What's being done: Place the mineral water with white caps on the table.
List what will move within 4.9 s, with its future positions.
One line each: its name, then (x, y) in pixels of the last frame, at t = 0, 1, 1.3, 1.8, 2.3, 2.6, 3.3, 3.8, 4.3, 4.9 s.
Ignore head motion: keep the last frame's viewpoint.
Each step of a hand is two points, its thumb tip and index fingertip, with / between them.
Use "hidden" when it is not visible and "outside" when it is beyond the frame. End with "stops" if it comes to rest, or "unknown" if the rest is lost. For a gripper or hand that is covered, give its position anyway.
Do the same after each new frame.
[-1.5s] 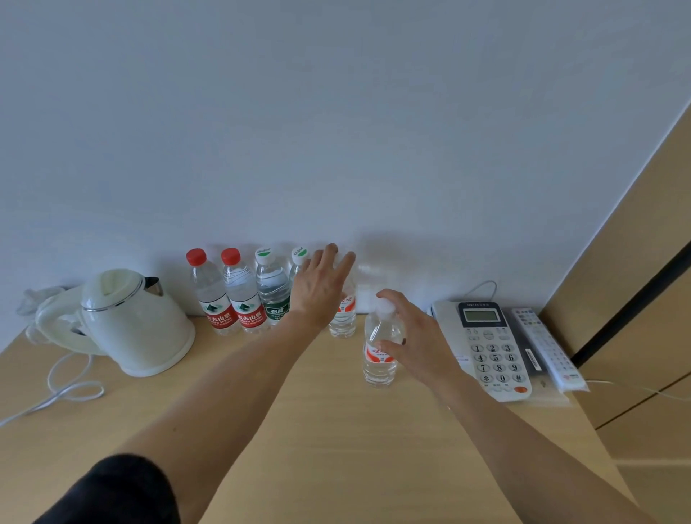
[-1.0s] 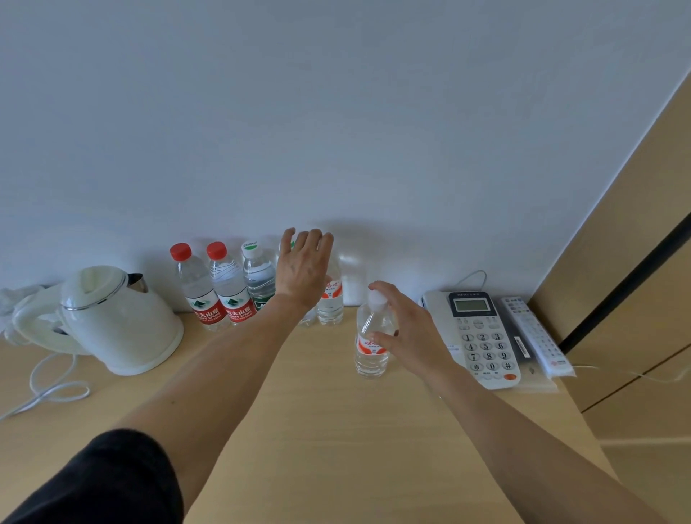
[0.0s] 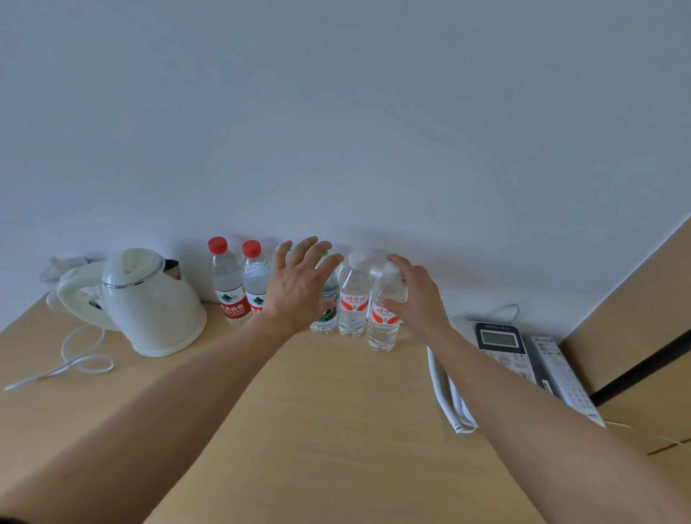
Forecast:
left hand: (331, 301)/(333, 257) (348, 301)/(349, 255) (351, 300)/(354, 254) (331, 292)/(353, 252) (345, 278)/(347, 237) (358, 251)/(350, 218) (561, 433)/(549, 398) outside unknown
right hand: (381, 302)/(388, 259) (382, 293)/(391, 253) (382, 293)/(389, 254) (385, 294)/(389, 254) (391, 283)/(393, 248) (417, 265)/(417, 251) (619, 492)/(624, 472) outside unknown

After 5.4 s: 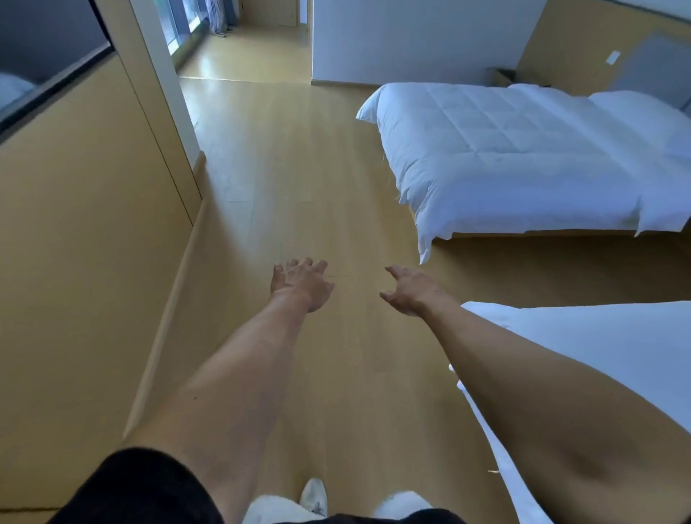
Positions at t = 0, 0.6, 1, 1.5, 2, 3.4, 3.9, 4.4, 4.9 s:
left hand: (332, 280)/(323, 265) (313, 193)/(304, 185) (321, 146)/(313, 142) (311, 110)/(306, 108) (306, 78)/(303, 76) (319, 31)/(317, 31) (328, 27)/(327, 27) (346, 20)/(346, 20) (373, 20)/(375, 20)
right hand: (381, 289)/(388, 265) (357, 200)/(364, 188) (356, 154)/(360, 146) (341, 118)/(347, 113) (328, 83)/(334, 80) (335, 35)/(339, 34) (341, 32)/(345, 33) (357, 25)/(362, 25) (381, 24)/(387, 26)

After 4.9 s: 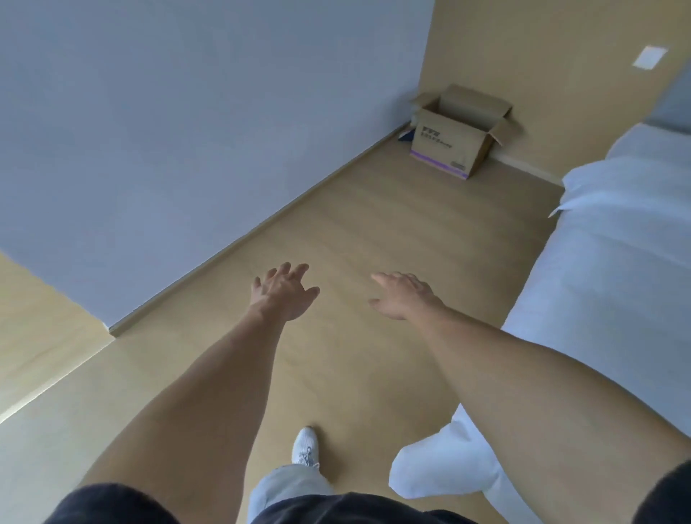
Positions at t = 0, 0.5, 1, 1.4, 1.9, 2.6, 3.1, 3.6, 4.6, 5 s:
left hand: (316, 286)/(305, 265) (349, 196)/(348, 180) (391, 110)/(389, 101) (421, 67)/(418, 58) (430, 31)/(433, 24) (443, 35)/(447, 29) (463, 31)/(464, 28) (470, 45)/(473, 43) (439, 110)/(442, 108) (431, 120)/(437, 115)
right hand: (369, 299)/(376, 275) (383, 217)/(397, 204) (423, 130)/(435, 121) (445, 81)/(455, 74) (448, 40)/(457, 36) (464, 36)/(473, 33) (480, 33)/(486, 32) (481, 47)/(487, 49) (446, 114)/(449, 117) (429, 132)/(431, 134)

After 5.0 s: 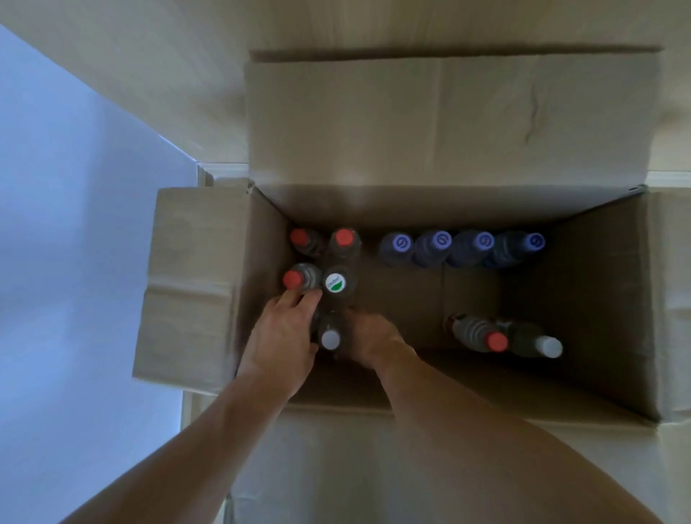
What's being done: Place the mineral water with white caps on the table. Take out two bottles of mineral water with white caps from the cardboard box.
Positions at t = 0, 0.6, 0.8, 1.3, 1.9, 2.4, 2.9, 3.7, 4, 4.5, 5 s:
white-capped water bottle with red and white label: (334, 332) (368, 325) (404, 314) (430, 309) (427, 307) (441, 300) (482, 265) hidden hidden hidden hidden
white-capped water bottle with red and white label: hidden (309, 315) (310, 313) (380, 306) (396, 316) (401, 300) (427, 244) hidden hidden hidden hidden
left hand: (315, 343)/(319, 281) (304, 332)/(318, 304) (309, 317)/(316, 308) (378, 311)/(382, 313) (383, 322)/(393, 294) (400, 325)/(391, 290) (442, 229)/(433, 213) unknown
right hand: (335, 356)/(338, 320) (367, 340)/(364, 311) (405, 330)/(401, 295) (429, 323)/(427, 284) (430, 330)/(423, 283) (438, 325)/(434, 287) (484, 253)/(471, 224) unknown

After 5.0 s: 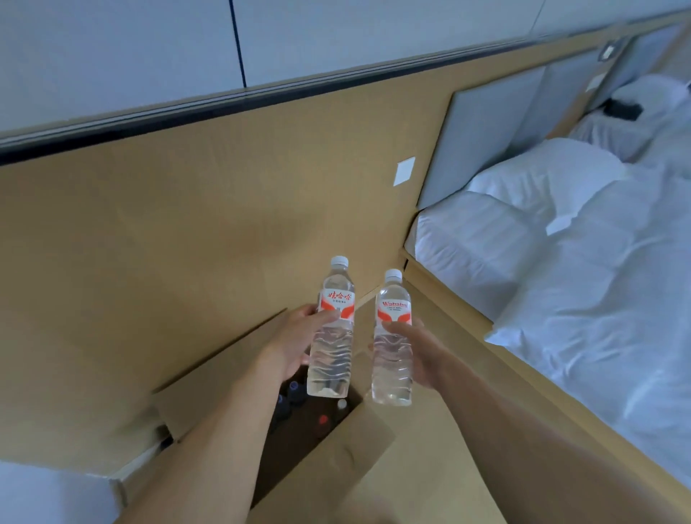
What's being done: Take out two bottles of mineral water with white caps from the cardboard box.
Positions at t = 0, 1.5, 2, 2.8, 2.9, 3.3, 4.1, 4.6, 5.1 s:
white-capped water bottle with red and white label: (393, 339) outside hidden hidden hidden hidden hidden hidden hidden
white-capped water bottle with red and white label: (333, 328) outside hidden hidden hidden hidden hidden hidden outside
left hand: (340, 313)/(339, 313) outside unknown

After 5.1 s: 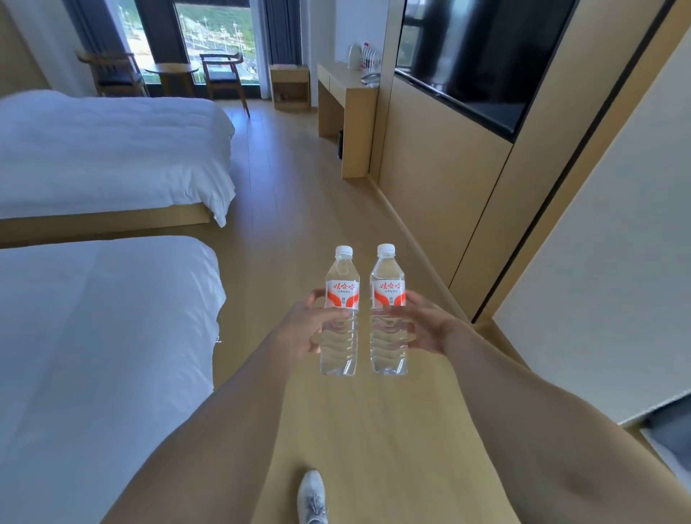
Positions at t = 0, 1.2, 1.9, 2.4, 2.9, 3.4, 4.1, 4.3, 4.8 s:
white-capped water bottle with red and white label: (388, 311) (324, 159) (301, 127) (292, 110) (285, 92) (292, 85) (294, 76) (296, 76) (308, 70)
white-capped water bottle with red and white label: (340, 312) (306, 157) (286, 125) (278, 108) (274, 90) (282, 85) (286, 75) (288, 74) (301, 69)
left hand: (354, 316)/(342, 295) (311, 158)/(305, 152) (289, 125)/(286, 122) (282, 108)/(278, 105) (277, 88)/(273, 89) (284, 84)/(282, 84) (287, 73)/(287, 74) (289, 72)/(289, 74) (303, 66)/(303, 69)
right hand: (382, 315)/(383, 297) (321, 158)/(322, 156) (297, 124)/(301, 126) (288, 107)/(292, 109) (282, 89)/(284, 92) (289, 83)/(292, 85) (291, 73)/(295, 77) (293, 73)/(296, 77) (306, 68)/(309, 71)

